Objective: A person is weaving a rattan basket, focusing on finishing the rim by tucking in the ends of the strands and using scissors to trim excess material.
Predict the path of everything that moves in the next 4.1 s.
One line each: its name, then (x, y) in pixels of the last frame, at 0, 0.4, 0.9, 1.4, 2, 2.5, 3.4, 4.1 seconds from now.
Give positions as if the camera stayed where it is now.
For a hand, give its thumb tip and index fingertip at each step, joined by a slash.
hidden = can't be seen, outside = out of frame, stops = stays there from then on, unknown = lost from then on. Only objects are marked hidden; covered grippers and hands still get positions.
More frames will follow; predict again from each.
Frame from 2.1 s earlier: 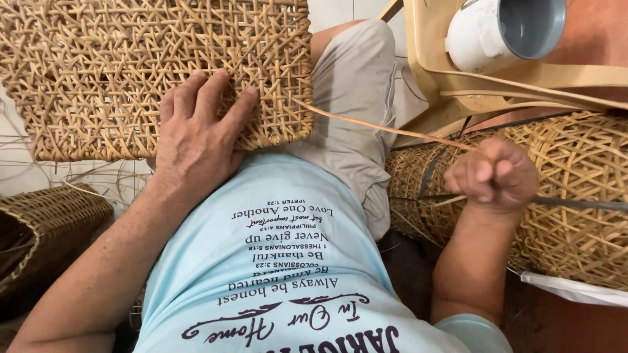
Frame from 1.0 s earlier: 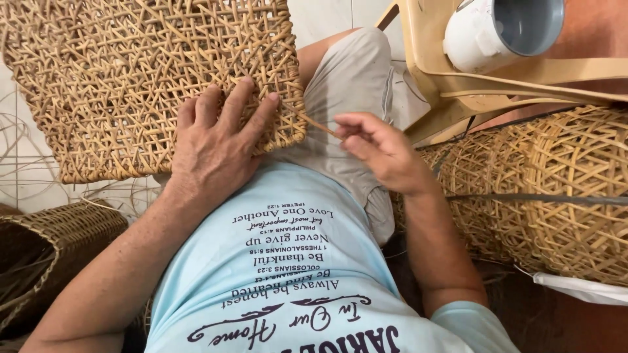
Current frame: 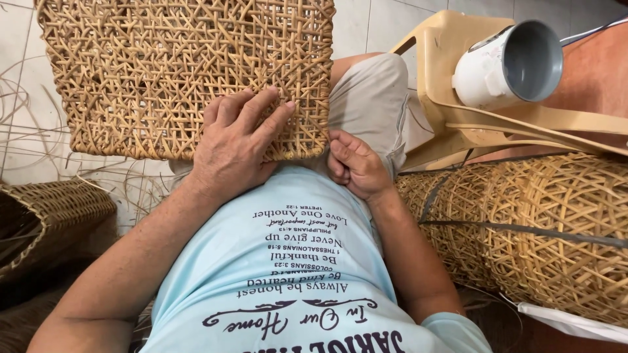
woven rattan panel: (191, 59) (191, 64) (194, 65) (194, 52) (198, 45) (196, 49) outside (348, 28)
rattan weaving strand: (331, 135) (331, 133) (329, 150) hidden hidden hidden hidden hidden
left hand: (283, 157)/(291, 105) (289, 156)/(290, 108) (279, 157)/(292, 110) (281, 159)/(294, 113) (99, 76)/(7, 28) (91, 87)/(83, 86) (36, 22)/outside (280, 120)/(281, 84)
right hand: (335, 147)/(326, 138) (351, 146)/(343, 154) (334, 155)/(330, 156) (333, 138)/(332, 148) (338, 143)/(343, 158) (342, 146)/(339, 143) (392, 144)/(391, 114) outside

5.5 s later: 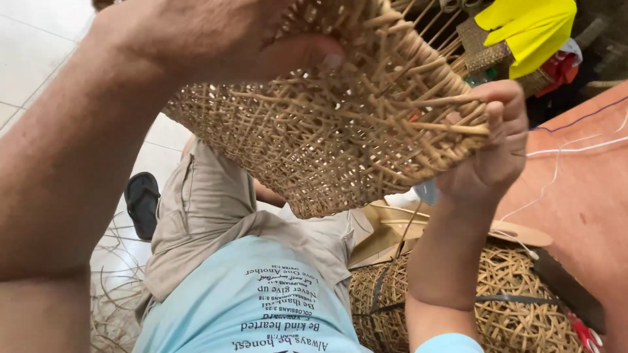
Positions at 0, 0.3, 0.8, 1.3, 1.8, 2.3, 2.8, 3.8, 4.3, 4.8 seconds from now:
woven rattan panel: (314, 113) (316, 110) (317, 106) (318, 123) (214, 30) (90, 40) (205, 167) (229, 172) (224, 162) (220, 159)
rattan weaving strand: hidden hidden hidden hidden hidden hidden (344, 210) (299, 203) (294, 200) (294, 193)
right hand: (493, 107)/(478, 103) (508, 95)/(499, 93) (499, 112)/(490, 100) (478, 127)/(468, 118) (404, 236)/(411, 159) (314, 204)/(309, 182) (270, 199)/(268, 185) (309, 196)/(319, 193) (290, 176)/(305, 172) (290, 173)/(308, 167)

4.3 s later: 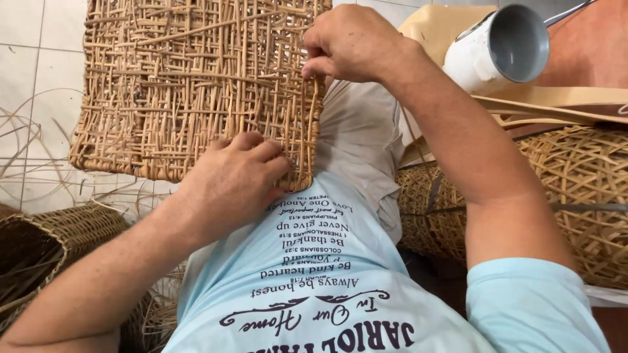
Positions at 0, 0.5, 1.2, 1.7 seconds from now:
woven rattan panel: (201, 74) (202, 69) (189, 68) (193, 66)
rattan weaving strand: (315, 108) (313, 99) (324, 82) (321, 80)
left hand: (289, 200)/(290, 165) (309, 102)/(291, 78) (313, 95)/(303, 83) (330, 80)/(302, 65)
right hand: (304, 76)/(324, 65) (303, 71)/(326, 57) (339, 44)/(353, 41) (321, 49)/(333, 42)

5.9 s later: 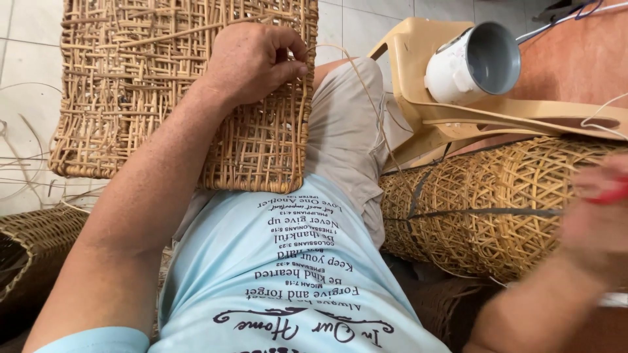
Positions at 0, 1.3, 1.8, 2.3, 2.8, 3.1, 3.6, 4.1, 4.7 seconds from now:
woven rattan panel: (186, 74) (174, 62) (172, 58) (173, 58) (174, 58) (175, 58) (188, 58) stops
red-handled scissors: hidden (315, 123) (305, 112) (304, 110) (303, 106) (301, 111) (310, 114) (310, 113) (312, 102)
rattan weaving strand: (329, 47) (320, 47) (320, 45) (319, 45) (314, 40) (313, 39) (329, 35) (330, 36) (328, 32)
left hand: (311, 68)/(304, 58) (304, 61)/(305, 65) (302, 61)/(302, 65) (301, 61)/(303, 66) (297, 57)/(297, 64) (295, 58)/(296, 63) (297, 94)/(299, 20) (319, 53)/(325, 51) (319, 45)/(323, 44)

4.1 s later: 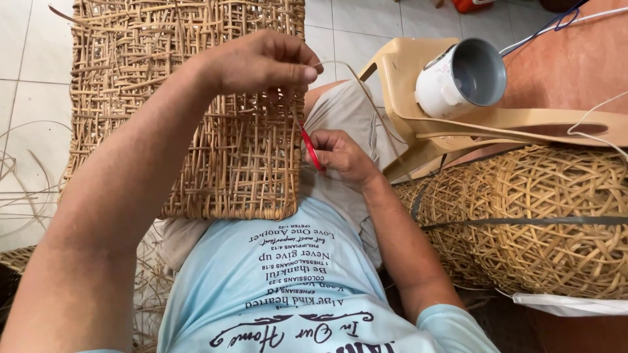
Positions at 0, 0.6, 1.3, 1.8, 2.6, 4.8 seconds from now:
red-handled scissors: (305, 135) (306, 125) (307, 128) (310, 116) (329, 180) hidden
rattan weaving strand: (319, 65) (317, 59) (315, 63) (312, 56) (348, 197) (348, 197)
left hand: (310, 80)/(315, 78) (310, 72)/(313, 70) (307, 77)/(311, 75) (312, 67)/(313, 65) (311, 64)/(307, 62) (324, 109)/(341, 90)
right hand: (308, 157)/(314, 161) (312, 150)/(308, 153) (321, 155)/(314, 164) (333, 135)/(319, 159) (331, 191)/(333, 198) (570, 224)/(556, 209)

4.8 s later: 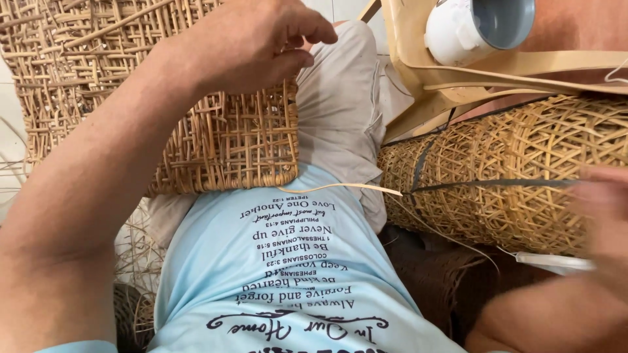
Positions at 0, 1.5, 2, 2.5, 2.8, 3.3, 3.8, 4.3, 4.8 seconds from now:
woven rattan panel: (157, 78) (132, 78) (130, 79) (127, 80) (123, 87) (114, 89) (120, 88) stops
rattan weaving strand: (341, 185) (255, 105) (247, 95) (246, 92) (244, 100) (268, 138) (256, 189) (242, 188) (236, 167)
left hand: (311, 61)/(332, 35) (272, 179)/(246, 121) (283, 175)/(249, 113) (276, 170)/(246, 118) (273, 167)/(244, 126) (276, 171)/(252, 123) (277, 163)/(257, 123) (279, 163)/(258, 121) (279, 157)/(260, 123)
right hand: (598, 195)/(583, 177) (259, 131)/(283, 145) (258, 87)/(261, 104) (252, 77)/(250, 66) (262, 84)/(265, 77) (290, 125)/(284, 112) (290, 161)/(281, 164) (281, 168)/(270, 166) (272, 170)/(267, 165)

